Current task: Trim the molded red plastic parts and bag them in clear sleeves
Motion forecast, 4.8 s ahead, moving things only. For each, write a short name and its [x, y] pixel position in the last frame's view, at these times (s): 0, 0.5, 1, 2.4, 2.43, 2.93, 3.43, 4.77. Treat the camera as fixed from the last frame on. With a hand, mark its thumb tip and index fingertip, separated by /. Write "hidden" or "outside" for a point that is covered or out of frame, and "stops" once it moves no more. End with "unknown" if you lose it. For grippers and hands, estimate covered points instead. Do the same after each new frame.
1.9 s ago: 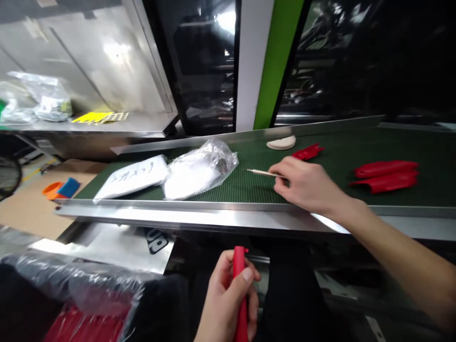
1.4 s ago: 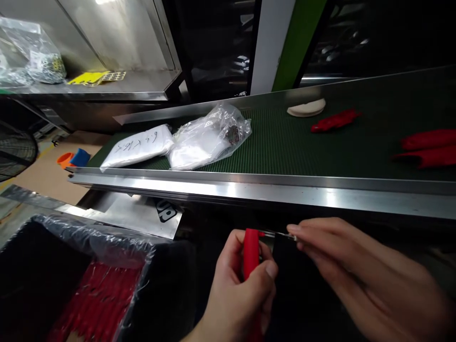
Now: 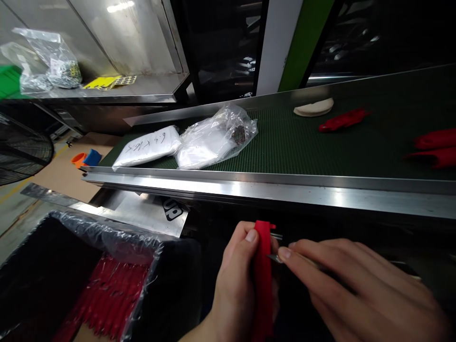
cream-handled craft knife: [306, 261] hidden hidden [341, 255] [341, 255] [317, 233] [339, 257] [409, 232]
red molded plastic part: [263, 277] [257, 262] [249, 255] [263, 280] [263, 280] [273, 290] [265, 292] [306, 241]
left hand: [252, 226]/[270, 247] [248, 212]/[266, 234] [260, 217]/[259, 225] [292, 272]/[286, 268] [294, 271]/[287, 268] [300, 310]/[300, 291] [291, 277]/[309, 289] [367, 210]/[374, 224]

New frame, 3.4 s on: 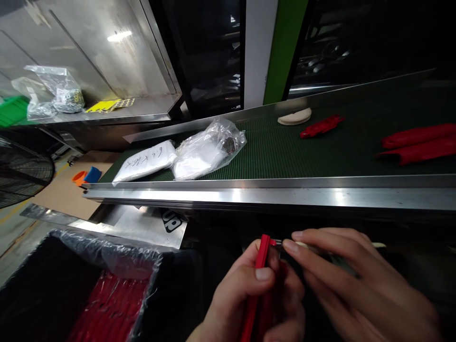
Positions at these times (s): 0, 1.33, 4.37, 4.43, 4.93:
cream-handled craft knife: [310, 248] [359, 224] hidden [332, 211] [289, 231]
red molded plastic part: [255, 290] [301, 236] [278, 153] stops
red molded plastic part: [321, 126] [321, 126] [284, 237] [280, 253] [266, 276]
left hand: [268, 268]/[283, 277] [326, 205]/[334, 216] [288, 201]/[295, 199] [284, 219]/[293, 216] [264, 240]/[274, 241]
right hand: [310, 262]/[285, 249] [377, 250]/[372, 227] unknown

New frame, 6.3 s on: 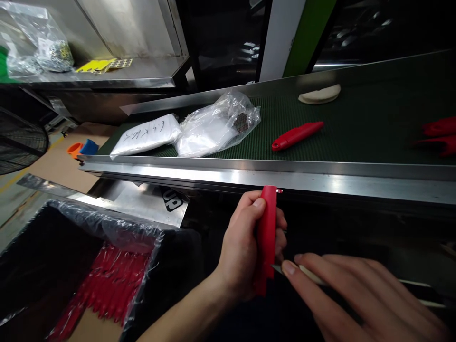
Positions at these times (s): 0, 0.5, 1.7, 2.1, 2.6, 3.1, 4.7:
cream-handled craft knife: [335, 256] [352, 267] [347, 246] [345, 246] [362, 249] [327, 240] [362, 250]
red molded plastic part: [266, 240] [271, 247] [277, 277] [279, 278] [287, 278] [273, 285] [286, 308]
left hand: [261, 199]/[273, 206] [265, 202]/[276, 211] [302, 258]/[281, 246] [307, 270]/[285, 256] [320, 267]/[298, 258] [293, 255]/[287, 254] [279, 250]/[343, 325]

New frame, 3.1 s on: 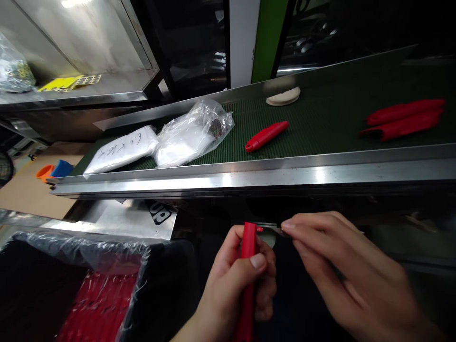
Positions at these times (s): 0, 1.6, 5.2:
cream-handled craft knife: [292, 231] [317, 235] hidden
red molded plastic part: [247, 282] [256, 302] [174, 252]
left hand: [263, 250]/[261, 250] [249, 247]/[304, 307] [177, 231]/[184, 230]
right hand: [305, 252]/[283, 234] [311, 260]/[285, 249] [196, 138]/[202, 147]

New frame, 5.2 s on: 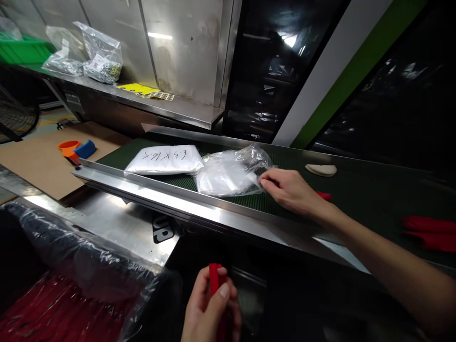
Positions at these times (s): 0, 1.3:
red molded plastic part: [217, 299] [287, 305]
clear plastic sleeve: [255, 178] [271, 316]
left hand: [231, 275]/[223, 271] [252, 288]/[244, 288]
right hand: [263, 182]/[261, 190] outside

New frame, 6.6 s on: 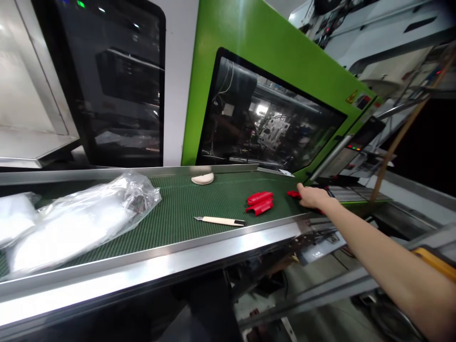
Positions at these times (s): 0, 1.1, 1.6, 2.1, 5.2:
red molded plastic part: [294, 194] [206, 196] stops
red molded plastic part: hidden [214, 203] [173, 253] [173, 253] [198, 210]
right hand: [296, 201]/[298, 195] [217, 205]/[212, 199] outside outside [221, 202]/[215, 196]

